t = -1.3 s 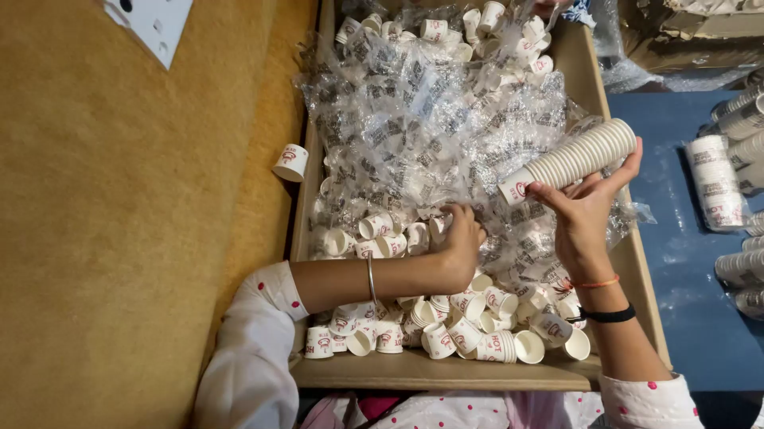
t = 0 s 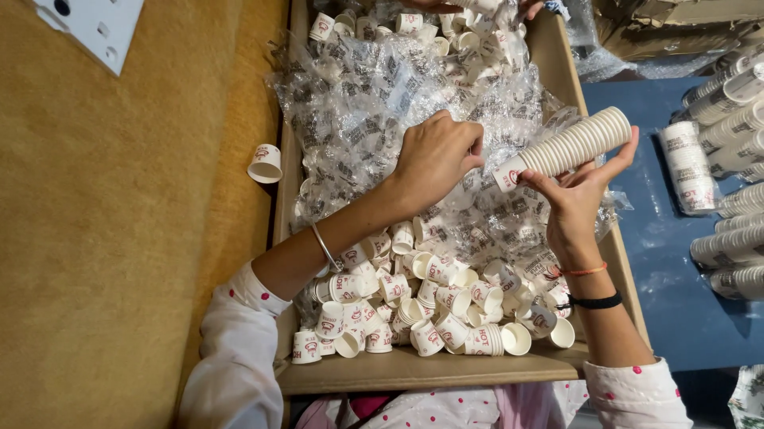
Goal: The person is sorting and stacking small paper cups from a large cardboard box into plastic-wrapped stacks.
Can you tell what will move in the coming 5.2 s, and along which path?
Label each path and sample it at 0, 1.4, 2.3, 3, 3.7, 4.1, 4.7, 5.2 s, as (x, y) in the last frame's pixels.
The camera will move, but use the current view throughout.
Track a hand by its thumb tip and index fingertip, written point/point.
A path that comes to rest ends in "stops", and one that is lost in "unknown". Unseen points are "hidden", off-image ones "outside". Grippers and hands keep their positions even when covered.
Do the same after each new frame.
long stack of white paper cups: (563, 149) (597, 145) (602, 145) (600, 146) (618, 163) (601, 168) (561, 167) (523, 174)
clear plastic sleeve: hidden (497, 222) (517, 254) (517, 253) (496, 228) (485, 228) (480, 226) (468, 225)
left hand: (475, 162)/(467, 154) (503, 194)/(497, 189) (495, 276)/(520, 239) (500, 267)/(507, 245) (510, 188)/(502, 201) (486, 189)/(501, 185) (509, 191)/(528, 160) (516, 197)/(523, 158)
right hand: (528, 173)/(634, 133) (565, 164)/(669, 142) (556, 168)/(682, 138) (553, 168)/(687, 130) (552, 190)/(710, 202) (544, 194)/(667, 223) (511, 198)/(641, 169) (562, 178)/(575, 167)

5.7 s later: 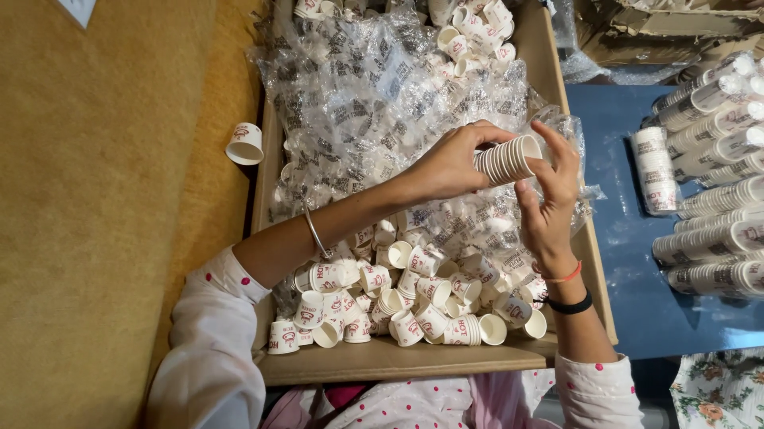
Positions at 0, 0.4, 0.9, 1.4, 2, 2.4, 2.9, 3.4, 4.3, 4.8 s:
long stack of white paper cups: (487, 168) (474, 190) (472, 200) (489, 210) (481, 217) (475, 229) (489, 219) (629, 298) outside (719, 305)
clear plastic sleeve: (451, 210) (451, 212) (466, 204) (489, 210) (481, 217) (475, 229) (490, 214) (621, 291) outside (719, 305)
left hand: (504, 182)/(519, 142) (489, 183)/(527, 153) (512, 170)/(529, 150) (516, 199)/(535, 153) (503, 189)/(515, 160) (503, 192)/(519, 180) (499, 167)/(507, 154) (521, 210)/(528, 176) unknown
right hand: (516, 180)/(512, 158) (463, 214)/(473, 187) (515, 178)/(494, 167) (529, 166)/(547, 149) (507, 171)/(527, 146) (503, 173)/(524, 140) (526, 166)/(532, 144) (591, 315)/(619, 285) (716, 312)/outside (693, 316)/outside

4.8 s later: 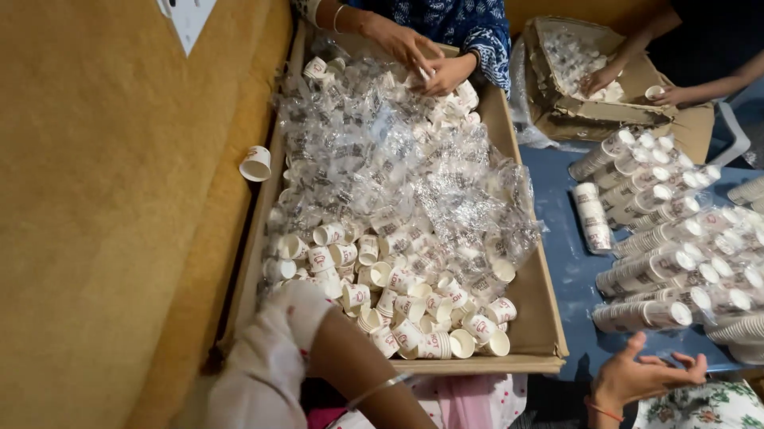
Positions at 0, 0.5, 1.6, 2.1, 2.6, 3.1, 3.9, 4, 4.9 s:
stack of white paper cups: hidden hidden (403, 232) (407, 228) (425, 209) (427, 231) (435, 247) (436, 247) (433, 156)
right hand: (640, 334)/(697, 355) (484, 218)/(489, 208) (377, 264)/(360, 255) (401, 222)/(395, 216) (349, 296)/(341, 283) (363, 316)/(344, 297) (357, 310)/(354, 302) (356, 309)/(352, 298) (452, 239)/(435, 205)

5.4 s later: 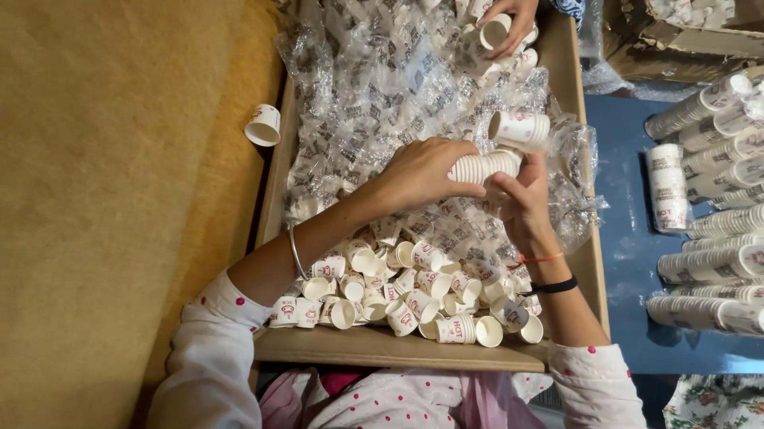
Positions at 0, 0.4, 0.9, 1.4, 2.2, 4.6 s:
stack of white paper cups: (477, 169) (484, 175) (485, 149) (469, 161) (487, 183) (478, 165)
short stack of paper cups: (519, 129) (526, 132) (499, 194) (521, 170) hidden hidden
left hand: (481, 199)/(472, 159) (492, 199)/(480, 164) (490, 176)/(491, 126) (476, 186)/(491, 142) (490, 207)/(504, 162) (487, 192)/(499, 134)
right hand: (499, 173)/(511, 135) (529, 152)/(520, 141) (523, 160)/(504, 156) (513, 165)/(529, 148) (538, 171)/(520, 135) outside

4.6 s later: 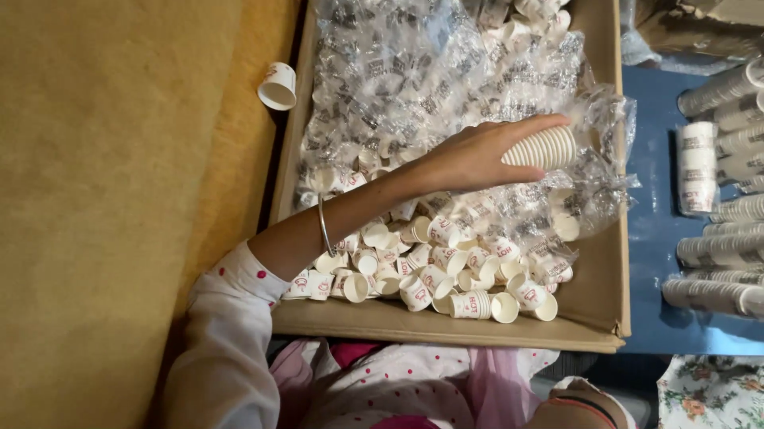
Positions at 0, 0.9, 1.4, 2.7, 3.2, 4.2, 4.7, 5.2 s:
stack of white paper cups: (537, 150) (544, 160) (549, 145) (518, 207) (554, 186) (609, 183) (631, 184) (643, 187)
short stack of paper cups: hidden hidden (422, 249) (474, 236) hidden hidden hidden hidden
clear plastic sleeve: hidden hidden hidden hidden hidden hidden (491, 251) (518, 250)
left hand: (541, 180)/(568, 120) (550, 191)/(574, 129) (562, 168)/(582, 116) (543, 205)/(538, 175) (517, 130)/(509, 103) (467, 218)/(463, 214) (455, 266)/(481, 225) (516, 241)/(529, 229)
right hand: outside (372, 250)/(373, 233) (527, 215)/(434, 236) (490, 232)/(593, 170) (543, 203)/(607, 169) (594, 193)/(675, 176) (616, 193)/(696, 183) (631, 194)/(706, 197)

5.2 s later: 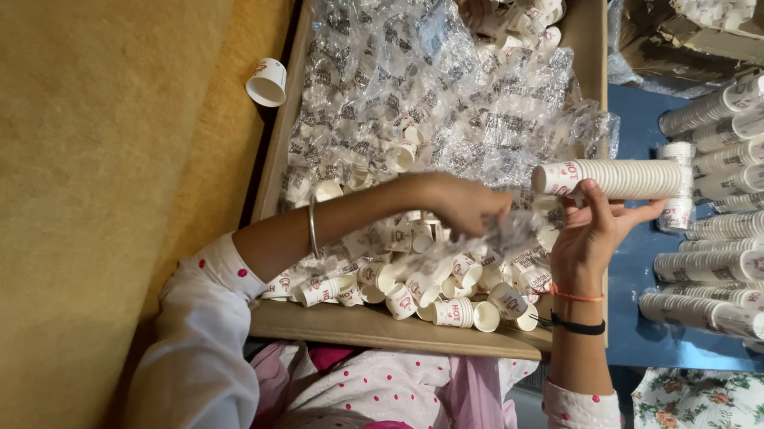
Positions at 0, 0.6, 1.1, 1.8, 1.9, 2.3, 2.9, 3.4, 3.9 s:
stack of white paper cups: (606, 179) (582, 177) (487, 250) (527, 230) (530, 225) (585, 197) (608, 184) (604, 187) (600, 185)
clear plastic sleeve: (483, 244) (454, 230) (447, 215) (481, 151) (487, 151) (522, 160) (531, 204) (527, 197) (524, 203)
left hand: (482, 235)/(495, 223) (447, 214)/(439, 201) (465, 191)/(467, 186) (474, 90)/(482, 82) (474, 90)/(485, 80) (520, 118)/(500, 112) (549, 188)/(562, 168) (551, 155)/(544, 157) (533, 154)/(540, 153)
right hand: (593, 186)/(668, 189) (572, 186)/(637, 169) (498, 288)/(492, 172) (524, 266)/(546, 152) (529, 259)/(553, 148) (604, 225)/(569, 169) (640, 205)/(594, 167) (634, 207)/(597, 163) (620, 205)/(593, 164)

